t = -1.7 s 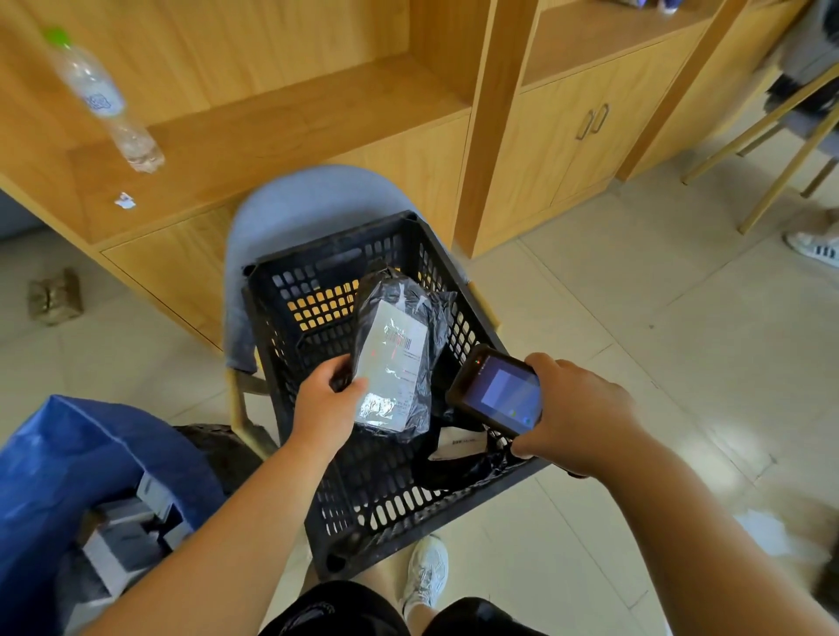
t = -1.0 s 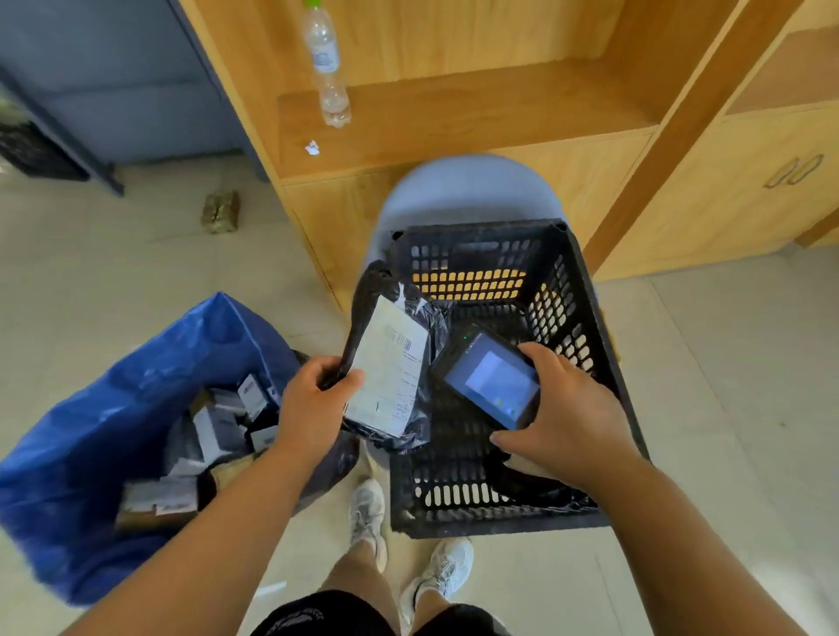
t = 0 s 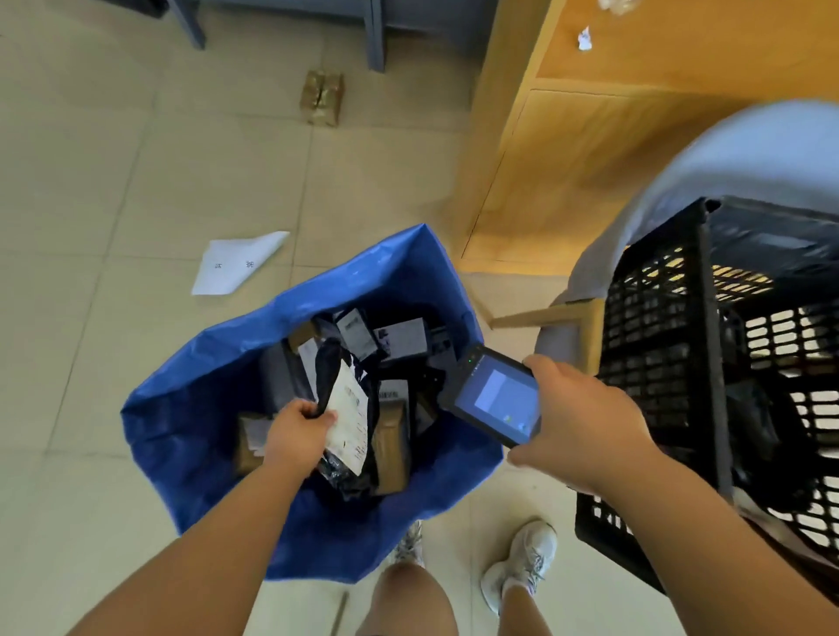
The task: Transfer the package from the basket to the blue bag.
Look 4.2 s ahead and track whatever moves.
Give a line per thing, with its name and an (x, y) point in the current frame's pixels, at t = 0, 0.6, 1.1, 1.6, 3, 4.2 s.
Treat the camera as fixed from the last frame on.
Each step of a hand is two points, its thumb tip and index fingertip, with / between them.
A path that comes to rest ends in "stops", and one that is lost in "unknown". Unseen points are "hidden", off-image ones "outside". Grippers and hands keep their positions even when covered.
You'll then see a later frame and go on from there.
black handheld scanner: (496, 396) (466, 374) (557, 375) outside outside outside
black plastic package with white label: (346, 420) (377, 355) stops
black plastic package with white label: (776, 527) (776, 527) (776, 527) (776, 527) (777, 494) outside
left hand: (332, 410)/(322, 419) (340, 406)/(334, 412) (383, 363)/(379, 370) (813, 431)/(797, 432) (798, 510)/(754, 493) outside
right hand: (506, 450)/(521, 379) (475, 421)/(486, 354) (567, 445)/(584, 344) outside outside outside

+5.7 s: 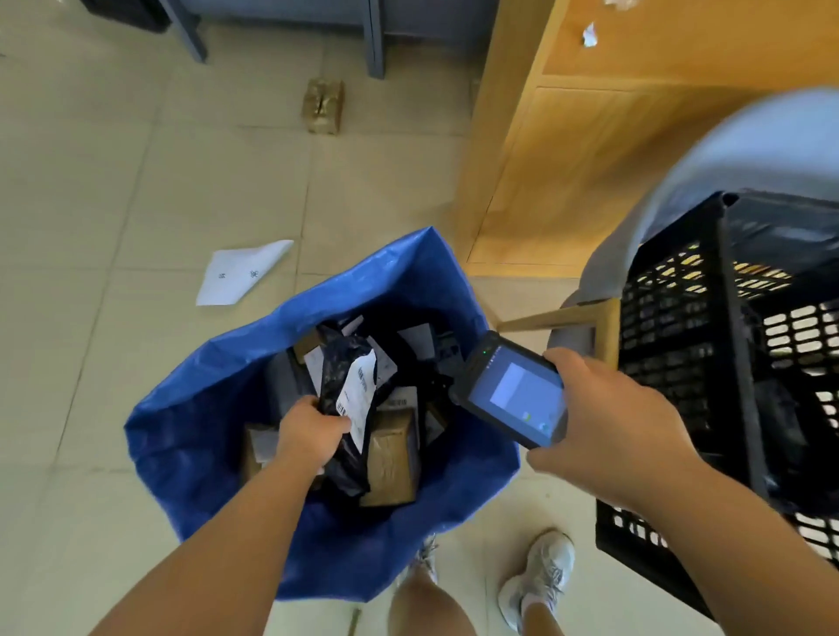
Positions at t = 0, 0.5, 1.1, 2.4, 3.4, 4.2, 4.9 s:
black handheld scanner: (514, 391) (477, 394) (625, 407) outside outside outside outside
black plastic package with white label: (350, 407) (360, 378) (352, 359) stops
black plastic package with white label: (789, 435) (789, 435) (789, 435) (789, 435) (784, 459) (834, 417) (715, 418)
left hand: (346, 425)/(332, 411) (355, 411)/(334, 399) (403, 392)/(386, 383) (819, 467)/(802, 421) (757, 411)/(745, 413) (830, 471)/(800, 464) (724, 436)/(668, 415)
right hand: (529, 452)/(540, 374) (483, 446)/(495, 372) (632, 503)/(661, 362) outside outside outside outside

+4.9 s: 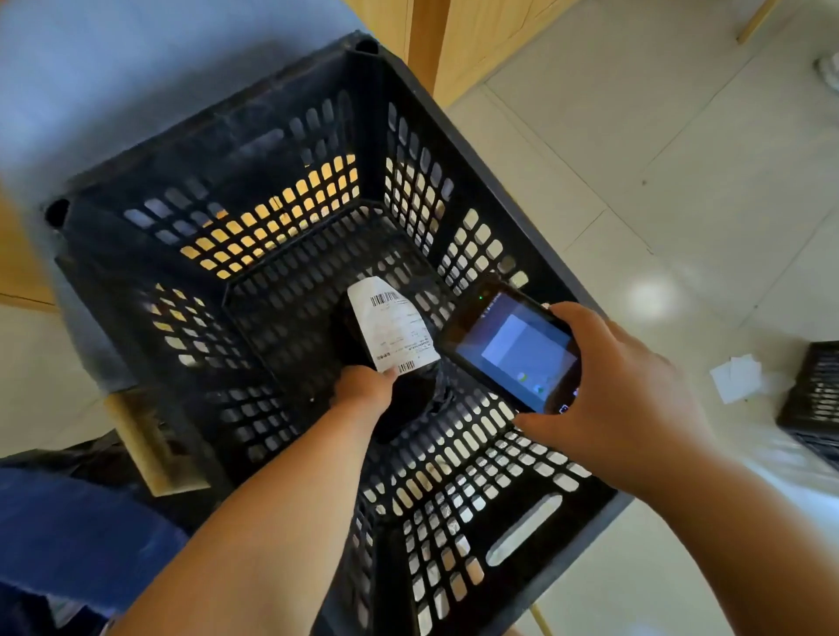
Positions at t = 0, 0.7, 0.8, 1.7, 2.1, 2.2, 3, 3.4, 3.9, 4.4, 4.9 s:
black handheld scanner: (514, 349) (548, 386) (561, 393) (709, 469) hidden hidden hidden outside outside outside outside
black plastic package with white label: (391, 346) (387, 336) (375, 345) (280, 357) outside outside outside outside outside outside outside
left hand: (395, 368)/(353, 378) (381, 360)/(375, 366) (379, 367)/(366, 367) (288, 473)/(250, 502) outside outside outside outside outside outside outside
right hand: (512, 424)/(545, 310) (541, 467)/(582, 350) (556, 476)/(598, 349) (736, 626)/(773, 350) unknown

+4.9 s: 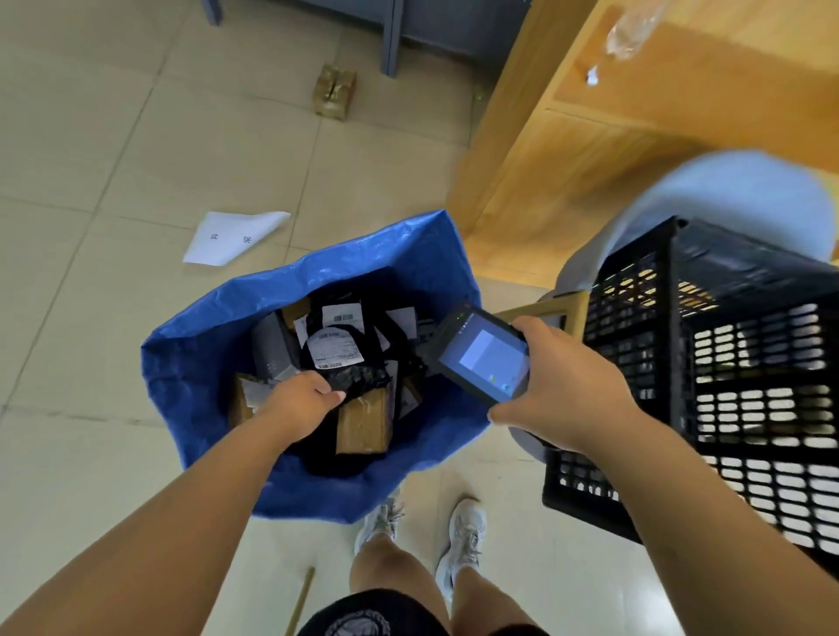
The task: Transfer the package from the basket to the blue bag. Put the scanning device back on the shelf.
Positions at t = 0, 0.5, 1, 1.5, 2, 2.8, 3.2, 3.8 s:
black handheld scanner: (481, 355) (788, 427) outside outside outside outside outside outside
left hand: (342, 389)/(327, 396) (497, 369)/(480, 368) outside outside outside outside outside outside
right hand: (489, 410)/(504, 324) (776, 488)/(821, 401) outside outside outside outside outside outside

